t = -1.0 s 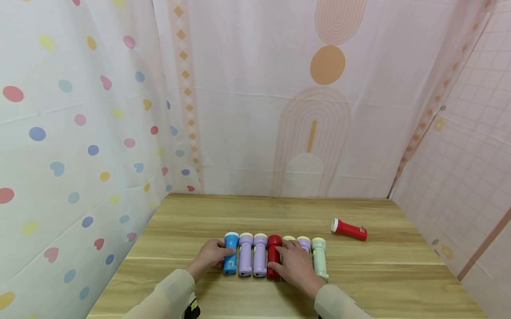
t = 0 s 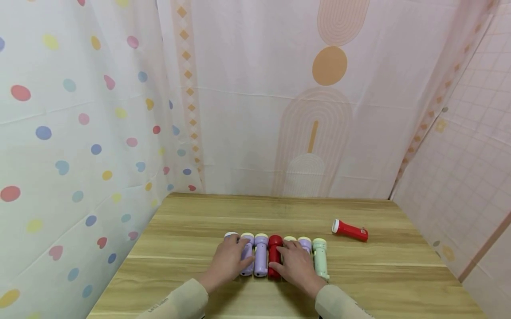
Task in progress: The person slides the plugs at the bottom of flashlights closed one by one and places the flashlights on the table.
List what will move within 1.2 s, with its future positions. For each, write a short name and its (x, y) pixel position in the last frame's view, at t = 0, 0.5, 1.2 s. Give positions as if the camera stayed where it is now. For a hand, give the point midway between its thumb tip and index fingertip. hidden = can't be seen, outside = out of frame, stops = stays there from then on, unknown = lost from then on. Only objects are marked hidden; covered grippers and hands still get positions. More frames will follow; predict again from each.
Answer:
left hand: (240, 248) (245, 257) (245, 256)
right hand: (262, 254) (262, 253) (284, 229)

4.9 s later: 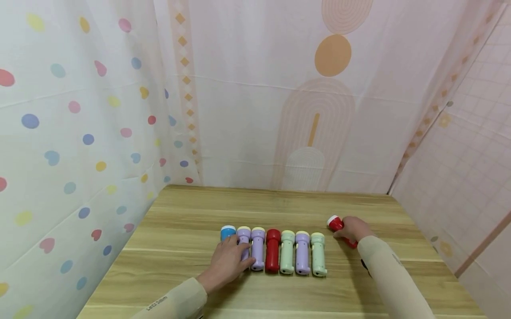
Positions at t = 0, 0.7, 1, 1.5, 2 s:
red flashlight with white rim: (343, 231) (342, 234) (337, 223) (323, 213) (310, 214)
left hand: (241, 251) (240, 252) (239, 251) (237, 246) (239, 239)
right hand: (326, 233) (327, 231) (322, 220) (309, 209) (296, 209)

